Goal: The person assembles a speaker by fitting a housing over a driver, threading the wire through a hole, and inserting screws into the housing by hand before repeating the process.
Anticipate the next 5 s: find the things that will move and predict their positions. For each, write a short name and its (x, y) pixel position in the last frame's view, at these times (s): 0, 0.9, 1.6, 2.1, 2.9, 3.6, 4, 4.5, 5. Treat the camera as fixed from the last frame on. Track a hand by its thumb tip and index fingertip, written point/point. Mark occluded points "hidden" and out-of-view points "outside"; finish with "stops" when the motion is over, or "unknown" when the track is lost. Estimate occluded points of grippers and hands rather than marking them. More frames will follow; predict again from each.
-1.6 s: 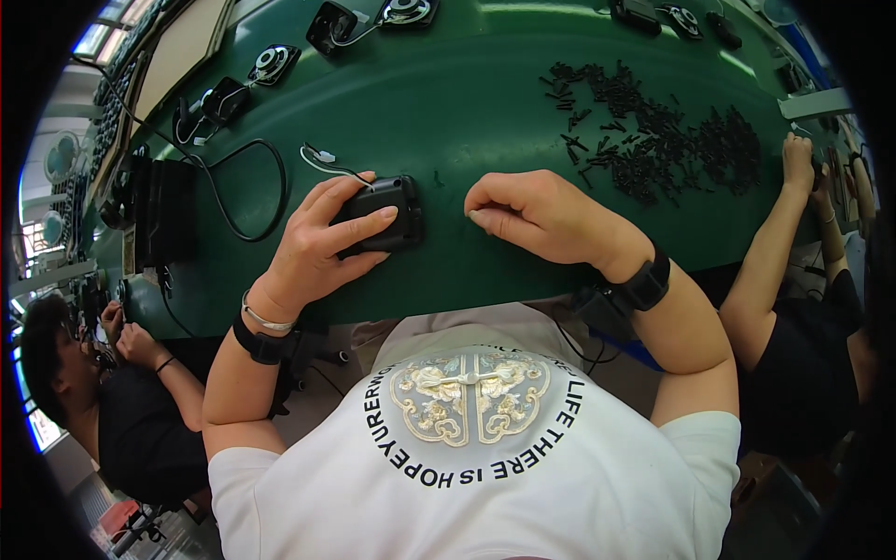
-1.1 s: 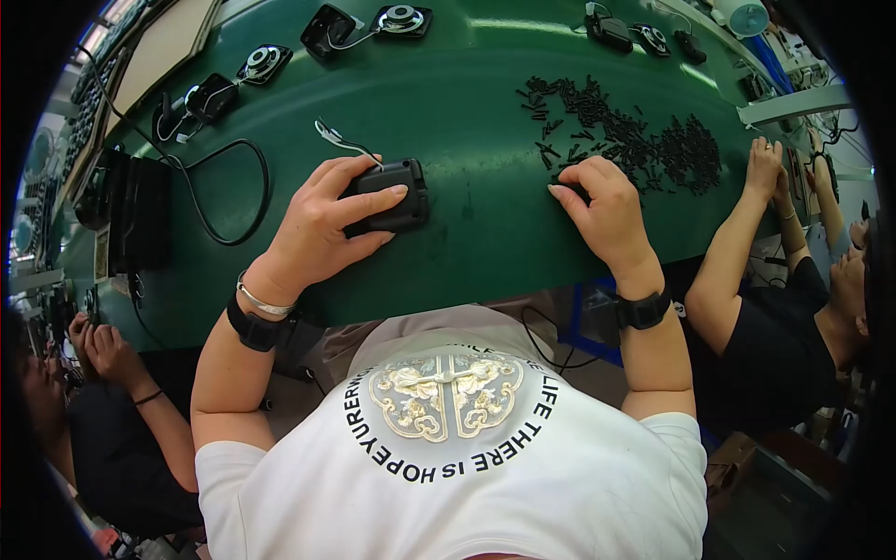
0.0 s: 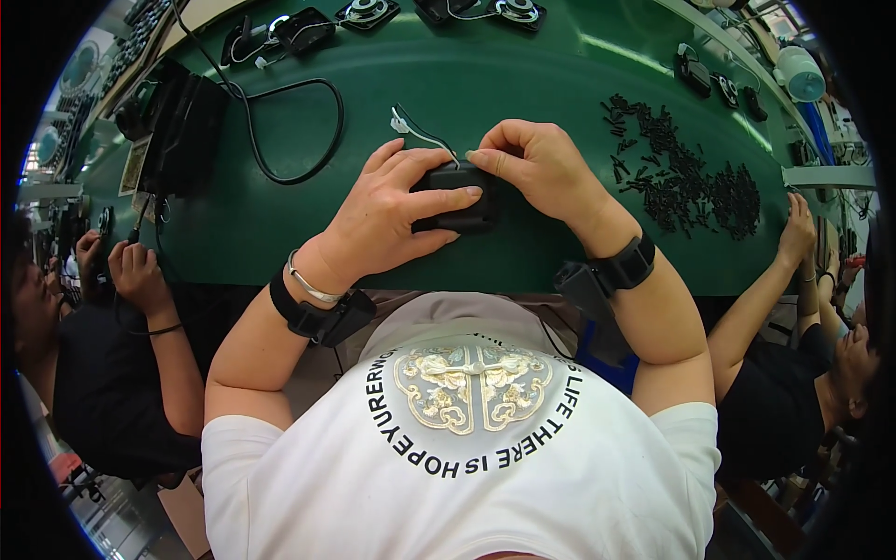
left hand: (439, 236)/(476, 198) (431, 232)/(468, 194) (441, 230)/(479, 194) (437, 230)/(472, 194) (444, 227)/(479, 193) stops
right hand: (467, 158)/(479, 155) (603, 195)/(603, 184) (498, 215)/(501, 211) (619, 179)/(627, 172) (521, 201)/(525, 197) (504, 264)/(513, 268) (537, 253)/(548, 250) (521, 284)/(518, 274) (532, 282)/(531, 278)

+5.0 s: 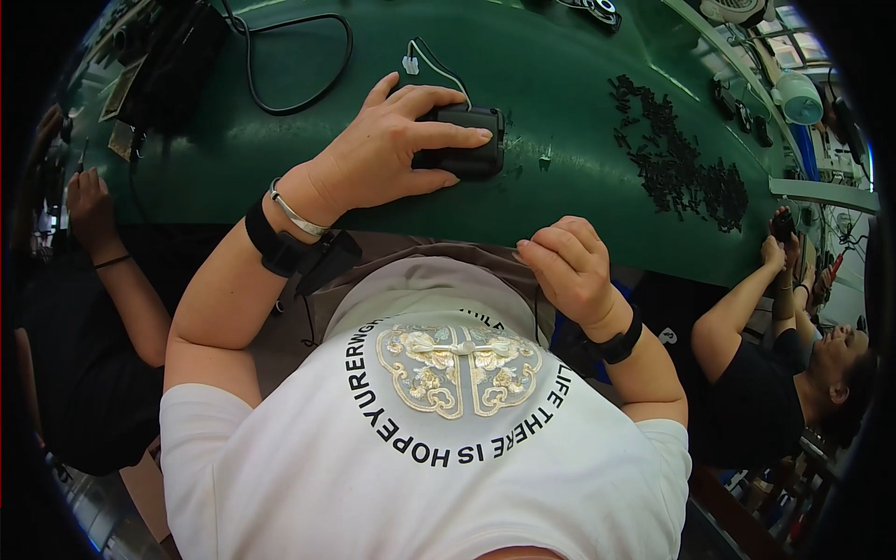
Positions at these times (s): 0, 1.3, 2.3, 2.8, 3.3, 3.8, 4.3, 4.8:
assembled black speaker with wire: (463, 141) (450, 125) (470, 126) (469, 132) (471, 132) (460, 131) (461, 125) (455, 131)
left hand: (440, 175)/(482, 142) (444, 179)/(478, 142) (441, 178)/(479, 140) (433, 181)/(480, 143) (438, 179)/(484, 143) (443, 186)/(486, 148) (442, 194)/(483, 150) (423, 207)/(459, 163)
right hand: (527, 248)/(527, 241) (448, 174)/(455, 164) (468, 175)/(455, 162) (638, 134)/(640, 125) (622, 120)/(625, 119) (454, 96)/(458, 88) (472, 89)/(477, 83) (544, 90)/(545, 97)

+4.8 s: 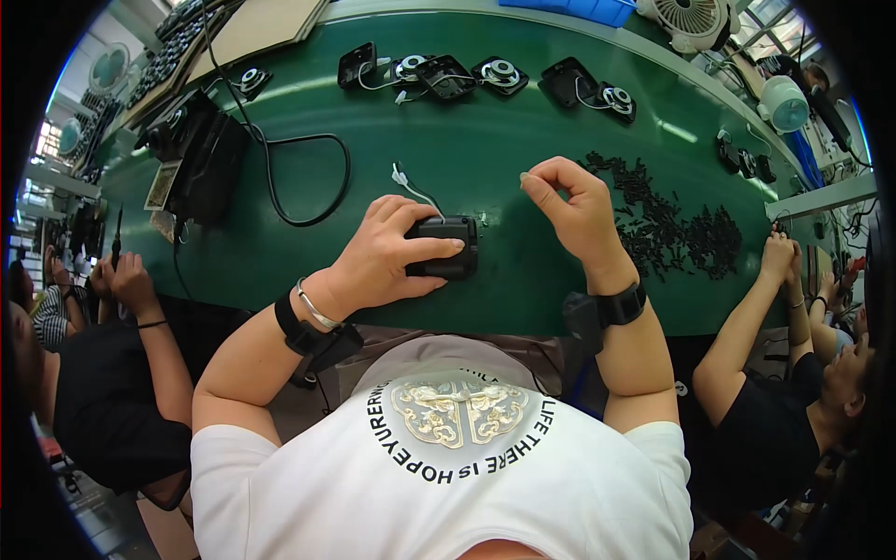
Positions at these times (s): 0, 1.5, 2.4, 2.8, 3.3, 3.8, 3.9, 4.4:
assembled black speaker with wire: (442, 248) (538, 48) (557, 44) stops
black speaker housing: (445, 78) hidden hidden hidden (394, 192) (385, 182) (383, 177) (369, 248)
speaker driver on black plate: (500, 76) (500, 76) (531, 80) (497, 159) (451, 209) (436, 220) (436, 219) (416, 236)
left hand: (431, 286)/(457, 250) (536, 51)/(525, 41) (513, 106)/(515, 56) (465, 185)/(509, 124) (407, 205)/(427, 141) (347, 183)/(374, 166) (347, 188)/(368, 174) (346, 255)/(368, 219)
right hand: (526, 179)/(528, 183) (495, 205)/(512, 208) (507, 189)/(521, 193) (530, 170)/(542, 177) (477, 244)/(470, 167) (473, 242)/(465, 173) (473, 241)/(464, 173) (449, 255)/(435, 186)

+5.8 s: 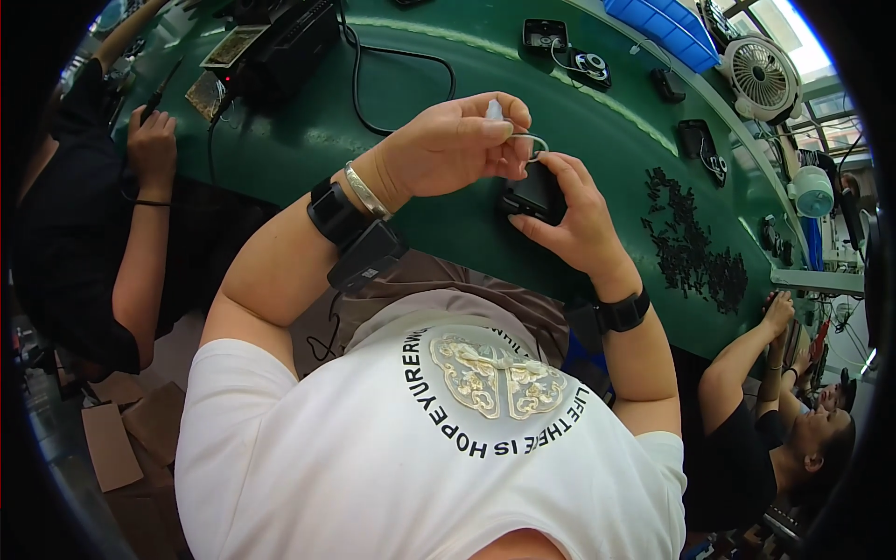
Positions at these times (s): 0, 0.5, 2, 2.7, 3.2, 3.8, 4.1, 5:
black speaker housing: (535, 193) (537, 196) (503, 200) (482, 213) (484, 209) (493, 211) stops
left hand: (518, 118)/(522, 136) (527, 181)/(524, 166) (489, 233)/(509, 188) (472, 241)/(502, 204) (464, 239)/(503, 202) (477, 242)/(511, 207) stops
right hand: (520, 219)/(538, 153) (522, 225)/(538, 159) (489, 228)/(517, 163) (501, 241)/(492, 171) (645, 229)/(648, 222) (550, 185)/(557, 185) (522, 181)/(533, 179) (643, 222)/(646, 218)

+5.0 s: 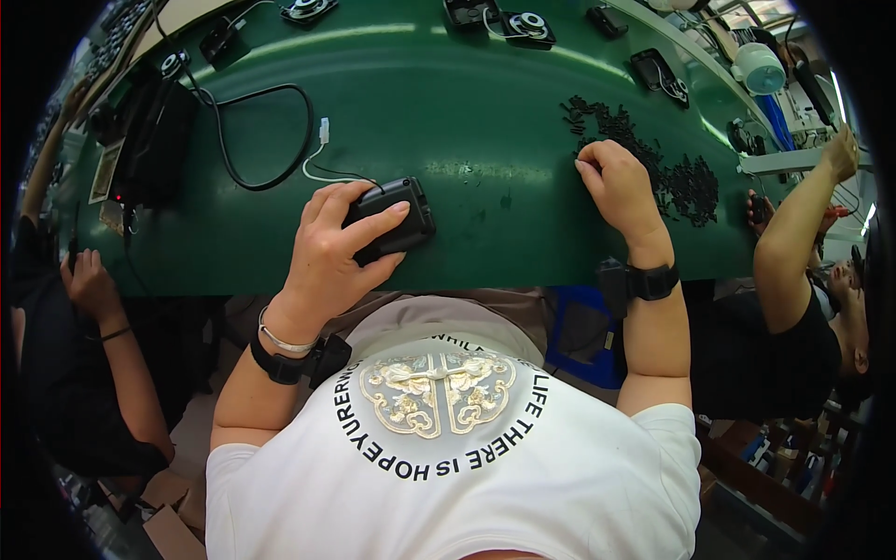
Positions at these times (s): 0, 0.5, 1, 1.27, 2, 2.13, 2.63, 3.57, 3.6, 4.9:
right hand: (576, 160)/(579, 154) (440, 230)/(438, 224) (494, 190)/(499, 178) (582, 148)/(584, 143) (403, 246)/(396, 239) (403, 247)/(396, 239) (597, 146)/(601, 138) (485, 164)/(489, 155) (456, 174)/(459, 164) (384, 184)/(380, 185)

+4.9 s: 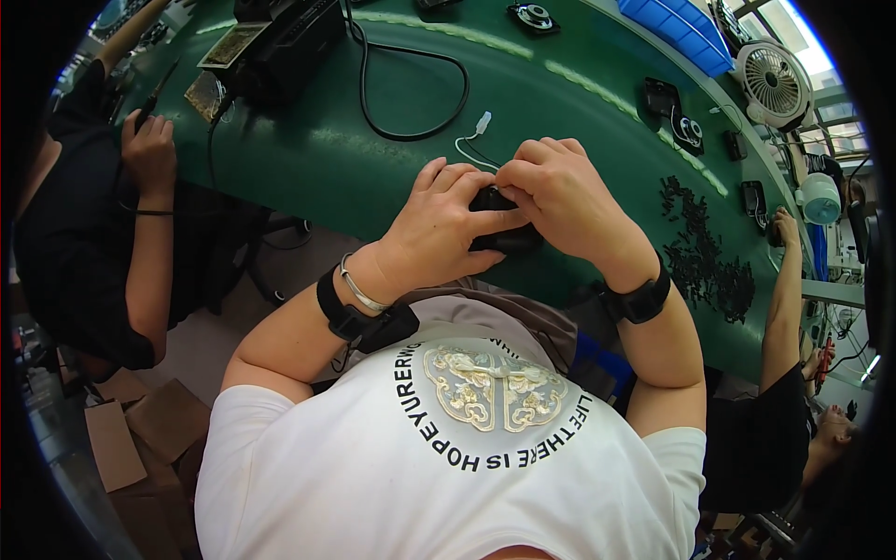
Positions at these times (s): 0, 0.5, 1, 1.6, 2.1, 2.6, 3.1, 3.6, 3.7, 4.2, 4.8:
black speaker housing: (504, 220) (511, 221) (500, 206) (595, 58) (597, 70) (606, 76) (642, 59) stops
speaker driver on black plate: (533, 18) (533, 18) (533, 18) (533, 18) (533, 18) (533, 18) (533, 18) (550, 42) (549, 44) (528, 65) (507, 172)
black speaker housing: outside outside outside outside outside outside outside outside outside outside (519, 39)
left hand: (488, 255)/(518, 222) (492, 257)/(529, 221) (474, 237)/(516, 196) (591, 74)/(605, 52) (593, 84)/(604, 64) (611, 76)/(613, 71) (635, 121)/(659, 159) (564, 61)/(531, 19) (563, 60)/(529, 21) (529, 88)/(521, 37) (482, 187)/(523, 116)
right hand: (510, 188)/(506, 187) (515, 181)/(520, 174) (591, 169)/(595, 173) (591, 148)/(594, 158) (578, 155)/(585, 163) (607, 142)/(606, 152) (611, 157)/(605, 170) (604, 135)/(604, 152) (599, 135)/(601, 152) (617, 133)/(617, 152) (548, 178)/(567, 137)

